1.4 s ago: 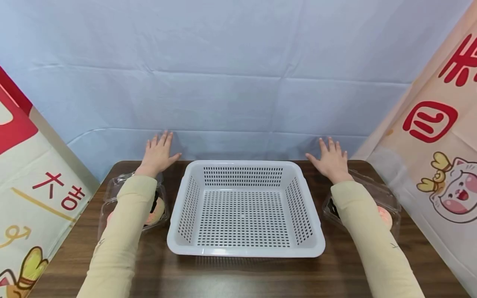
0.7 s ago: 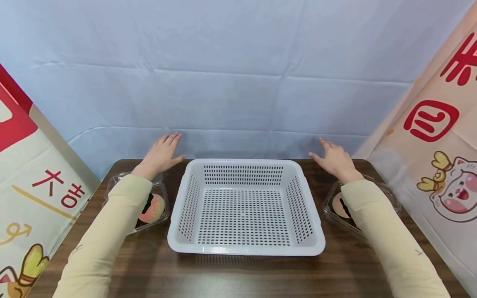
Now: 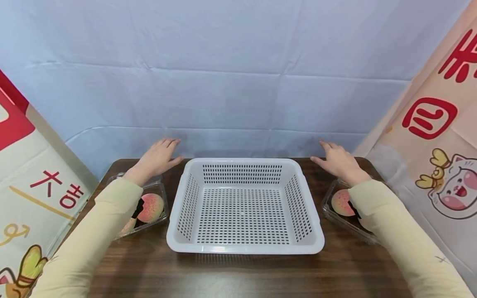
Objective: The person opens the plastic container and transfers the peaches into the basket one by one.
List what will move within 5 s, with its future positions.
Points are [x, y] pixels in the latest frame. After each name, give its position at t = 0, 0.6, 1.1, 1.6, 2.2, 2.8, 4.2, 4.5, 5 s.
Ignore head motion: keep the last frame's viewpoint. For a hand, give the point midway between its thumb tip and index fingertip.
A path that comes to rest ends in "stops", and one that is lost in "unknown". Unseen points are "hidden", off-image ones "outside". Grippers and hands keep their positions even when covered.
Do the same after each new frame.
left hand: [186, 149] [188, 155] [186, 159] [188, 164] [190, 168] [190, 172] [194, 185] stops
right hand: [321, 150] [323, 153] [322, 159] [326, 163] [328, 166] [330, 172] [335, 180] [335, 182] [337, 183]

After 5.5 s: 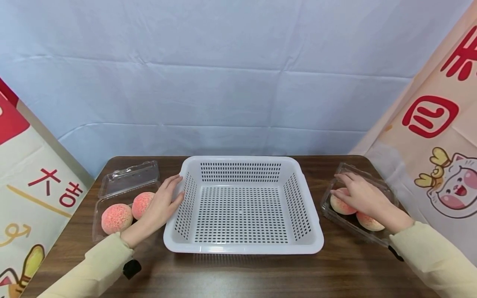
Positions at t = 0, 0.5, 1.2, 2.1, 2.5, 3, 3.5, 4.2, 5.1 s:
right hand: [339, 184] [340, 187] [342, 193] [343, 197] [341, 199] [340, 200] [339, 201] [341, 199] [346, 193]

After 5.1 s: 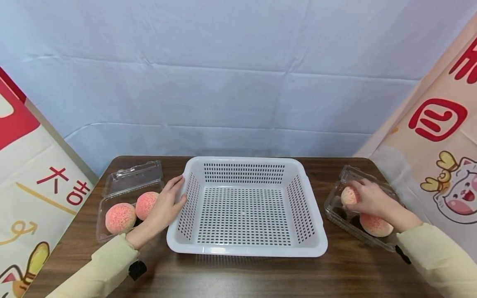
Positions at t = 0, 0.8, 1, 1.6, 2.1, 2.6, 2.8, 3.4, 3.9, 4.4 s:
pink and cream peach: [352, 196] [353, 191] [353, 189] [354, 185] [353, 181] [352, 179] [352, 178] [351, 175] [348, 173] [346, 171]
right hand: [350, 196] [352, 190] [351, 187] [352, 183] [352, 180] [351, 178] [350, 176] [348, 174] [346, 173] [344, 171]

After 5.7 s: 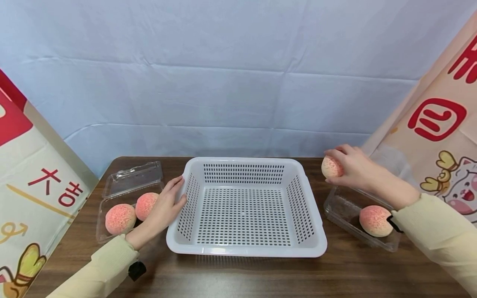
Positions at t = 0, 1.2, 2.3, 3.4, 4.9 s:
pink and cream peach: [334, 167] [323, 165] [312, 166] [302, 166] [290, 167]
right hand: [332, 167] [321, 165] [309, 166] [298, 166] [288, 168]

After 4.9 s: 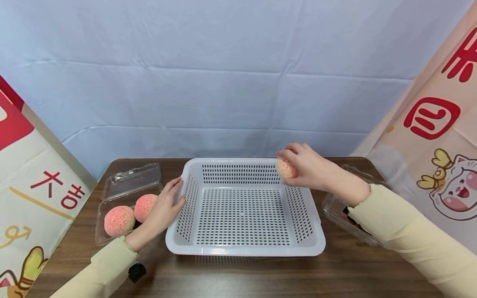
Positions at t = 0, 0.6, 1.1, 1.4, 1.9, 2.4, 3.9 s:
pink and cream peach: [288, 167] [283, 167] [276, 168] [271, 169] [268, 170] [263, 171] [249, 177]
right hand: [286, 168] [280, 168] [274, 170] [269, 170] [266, 171] [261, 173] [248, 179]

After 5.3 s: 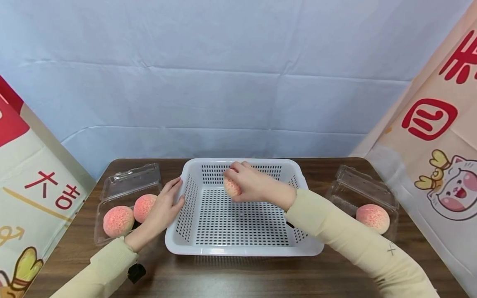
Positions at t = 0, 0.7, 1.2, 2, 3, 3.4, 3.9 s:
pink and cream peach: [234, 185] [230, 189] [226, 191] [222, 193] [221, 195] [221, 199] [220, 200]
right hand: [234, 187] [229, 191] [226, 193] [221, 194] [219, 196] [220, 200] [219, 201]

